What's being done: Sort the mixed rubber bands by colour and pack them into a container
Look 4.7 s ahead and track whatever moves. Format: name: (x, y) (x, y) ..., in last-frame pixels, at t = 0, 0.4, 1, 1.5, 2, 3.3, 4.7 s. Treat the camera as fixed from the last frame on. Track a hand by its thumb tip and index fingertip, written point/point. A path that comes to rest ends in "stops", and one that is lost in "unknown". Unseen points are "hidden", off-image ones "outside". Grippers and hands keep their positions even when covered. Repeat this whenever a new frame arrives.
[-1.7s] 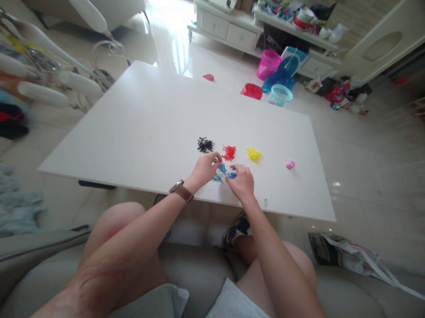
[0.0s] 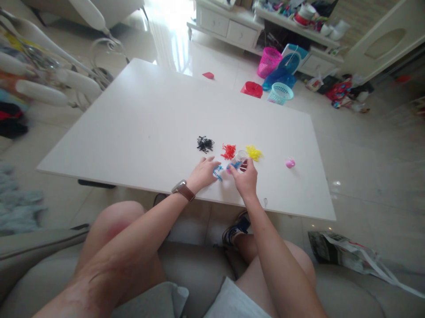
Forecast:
clear plastic jar with pink base: (237, 162) (238, 161) (235, 165) (233, 167) (232, 168) (232, 169) (236, 163)
bunch of blue rubber bands: (217, 172) (219, 173) (219, 165) (222, 166) (223, 165) (226, 166) hidden
left hand: (214, 177)/(220, 166) (215, 175)/(220, 175) (217, 166)/(219, 164) (216, 167)/(221, 168) (223, 167)/(224, 162) (224, 160)/(227, 160) (212, 182)/(219, 172)
right hand: (231, 165)/(239, 163) (232, 165)/(238, 163) (232, 169)/(236, 163) (236, 172)/(233, 163) (234, 172)/(231, 164) (233, 172)/(232, 165) (230, 166)/(237, 163)

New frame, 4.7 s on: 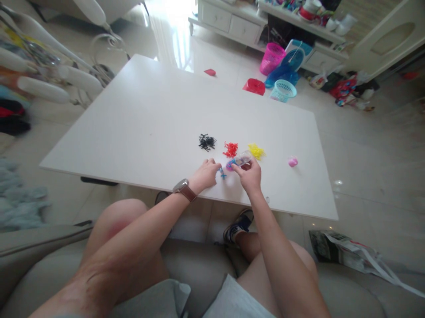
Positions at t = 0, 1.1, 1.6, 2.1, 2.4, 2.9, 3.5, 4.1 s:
left hand: (213, 180)/(221, 170) (225, 172)/(225, 170) (215, 176)/(222, 170) (216, 174)/(217, 175) (219, 173)/(220, 175) (223, 178)/(227, 173) (226, 177)/(234, 167) (225, 177)/(233, 168)
right hand: (232, 164)/(239, 161) (234, 165)/(241, 162) (236, 165)/(243, 162) (236, 166)/(242, 163) (236, 166)/(242, 162) (237, 165)/(243, 162) (242, 166)/(247, 161) (242, 165)/(247, 161)

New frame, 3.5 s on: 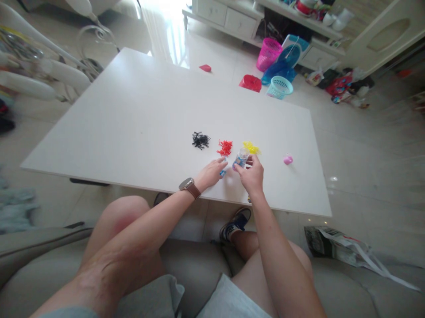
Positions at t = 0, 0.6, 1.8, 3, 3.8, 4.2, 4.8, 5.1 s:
clear plastic jar with pink base: (240, 159) (240, 159) (236, 164) (231, 169) (230, 169) stops
bunch of blue rubber bands: (222, 172) (222, 173) (222, 168) (223, 165) stops
left hand: (221, 176)/(229, 166) (220, 176)/(228, 167) (219, 168)/(222, 170) (217, 165)/(223, 166) (220, 164)/(220, 162) (221, 162)/(221, 160) (221, 158)/(224, 155) (222, 158)/(225, 157)
right hand: (236, 164)/(242, 159) (236, 164)/(242, 159) (234, 169)/(237, 162) (233, 173)/(230, 166) (232, 173)/(229, 166) (231, 172)/(230, 166) (228, 173)/(227, 166) (228, 172)/(228, 166)

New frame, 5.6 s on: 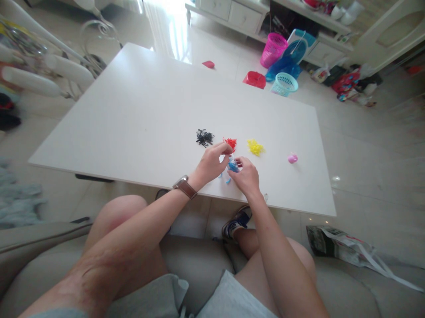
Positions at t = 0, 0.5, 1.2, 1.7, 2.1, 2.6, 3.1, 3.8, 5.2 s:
clear plastic jar with pink base: (233, 164) (235, 162) (250, 153) (250, 155) (246, 157) (241, 160) (235, 154) (222, 151) (229, 156)
few blue rubber bands: (228, 181) (228, 181) (228, 181) (230, 180) (231, 172) (234, 159) hidden hidden hidden
bunch of yellow rubber bands: hidden hidden hidden hidden hidden hidden hidden (253, 150) (245, 154)
left hand: (226, 156)/(232, 156) (229, 156)/(234, 153) (219, 175)/(221, 174) (227, 181)/(227, 182) (228, 168)/(228, 171) (234, 159)/(235, 161) (237, 160)/(239, 149) (228, 157)/(226, 149) (232, 163)/(233, 156)
right hand: (231, 170)/(232, 163) (233, 165)/(236, 159) (245, 155)/(254, 155) (245, 155)/(253, 155) (242, 160)/(248, 155) (241, 164)/(240, 156) (231, 162)/(235, 155) (247, 154)/(252, 147) (246, 150)/(245, 154)

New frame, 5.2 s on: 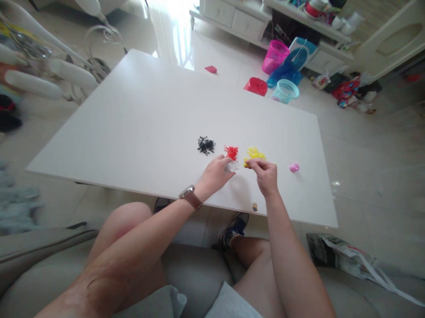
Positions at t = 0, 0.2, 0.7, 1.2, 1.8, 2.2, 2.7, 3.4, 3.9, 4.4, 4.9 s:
bunch of yellow rubber bands: (247, 164) (241, 168) (236, 169) (233, 168) hidden hidden hidden hidden hidden hidden hidden
bunch of yellow rubber bands: hidden hidden hidden hidden (257, 163) (254, 165) (256, 163) (239, 168) (230, 168) stops
right hand: (249, 161)/(247, 164) (242, 166)/(239, 169) (238, 169)/(237, 167) (239, 168)/(237, 169) (255, 169)/(257, 161) (249, 168)/(252, 160) (259, 161)/(257, 160) (241, 168)/(241, 166) (231, 172)/(232, 171) (232, 170)/(234, 170) (234, 168)/(232, 168)

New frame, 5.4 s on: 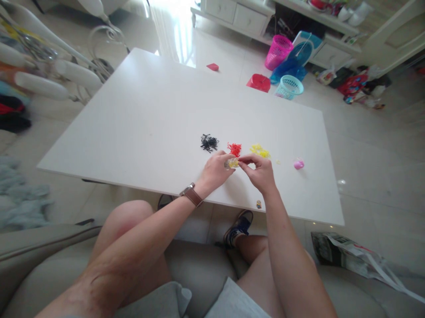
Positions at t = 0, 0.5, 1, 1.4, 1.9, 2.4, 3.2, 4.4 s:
left hand: (233, 169)/(237, 160) (237, 162)/(237, 153) (231, 160)/(235, 151) (226, 161)/(232, 152) (231, 164)/(237, 155) (232, 168)/(242, 160) (232, 163)/(234, 153) (228, 170)/(233, 161)
right hand: (239, 162)/(237, 161) (242, 164)/(241, 164) (224, 178)/(223, 178) (244, 157)/(245, 159) (237, 159)/(235, 159) (230, 168)/(229, 167) (256, 163)/(263, 153) (252, 159)/(254, 159)

